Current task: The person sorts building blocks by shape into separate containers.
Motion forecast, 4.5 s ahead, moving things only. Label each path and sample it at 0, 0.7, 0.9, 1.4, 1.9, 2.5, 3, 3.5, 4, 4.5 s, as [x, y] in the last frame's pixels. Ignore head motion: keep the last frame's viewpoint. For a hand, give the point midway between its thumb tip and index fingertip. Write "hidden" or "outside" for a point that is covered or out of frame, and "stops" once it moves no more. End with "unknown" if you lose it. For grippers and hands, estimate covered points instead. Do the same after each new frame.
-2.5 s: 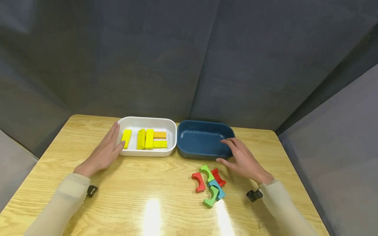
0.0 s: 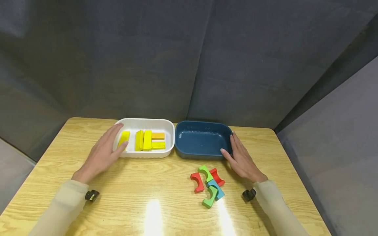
red arch block: [198, 182] [198, 182] [198, 182] [198, 182] [198, 182] [198, 182] [199, 182] [199, 182] [197, 180] [192, 174]
left hand: [133, 133] [162, 150] [168, 155] [181, 164] [194, 175] [203, 177] [203, 180] [203, 180] [201, 177] [197, 171]

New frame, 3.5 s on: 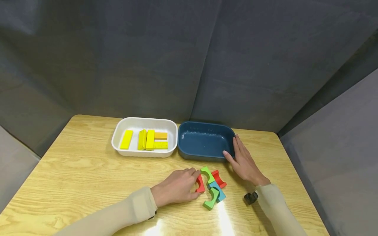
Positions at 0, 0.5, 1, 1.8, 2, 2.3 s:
red arch block: [201, 184] [198, 181] [194, 175] [195, 153] [196, 147] [197, 142]
left hand: [204, 181] [203, 179] [199, 173] [201, 153] [202, 147] [203, 142]

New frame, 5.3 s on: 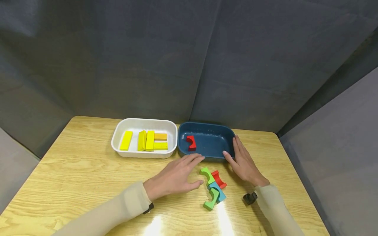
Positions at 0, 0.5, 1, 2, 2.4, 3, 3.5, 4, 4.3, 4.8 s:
light green arch block: [208, 174] [208, 174] [208, 174] [209, 178] [207, 180] [203, 182] [201, 182] [199, 180] [201, 175] [205, 164]
left hand: [209, 168] [210, 176] [212, 173] [210, 173] [208, 173] [206, 176] [204, 177] [202, 175] [204, 171] [208, 161]

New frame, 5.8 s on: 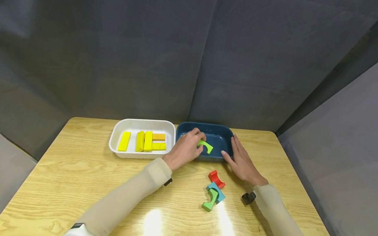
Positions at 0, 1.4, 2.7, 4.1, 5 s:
left hand: [209, 142] [211, 144] [212, 174] [220, 198] [216, 201]

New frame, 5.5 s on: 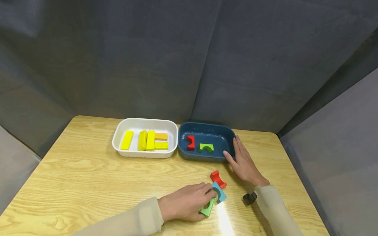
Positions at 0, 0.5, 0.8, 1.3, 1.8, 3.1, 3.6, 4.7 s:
green arch block: [208, 207] [206, 207] [205, 202] [204, 189] [207, 173] [211, 141] stops
left hand: [216, 203] [213, 203] [212, 199] [212, 188] [214, 173] [217, 140] [216, 137] [214, 135]

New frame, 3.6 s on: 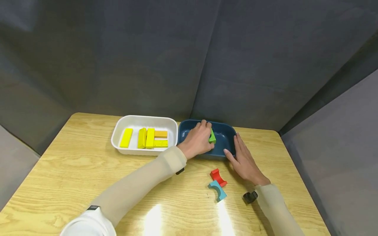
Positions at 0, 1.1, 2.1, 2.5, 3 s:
left hand: [216, 135] [215, 133] [213, 134] [214, 137] [213, 143]

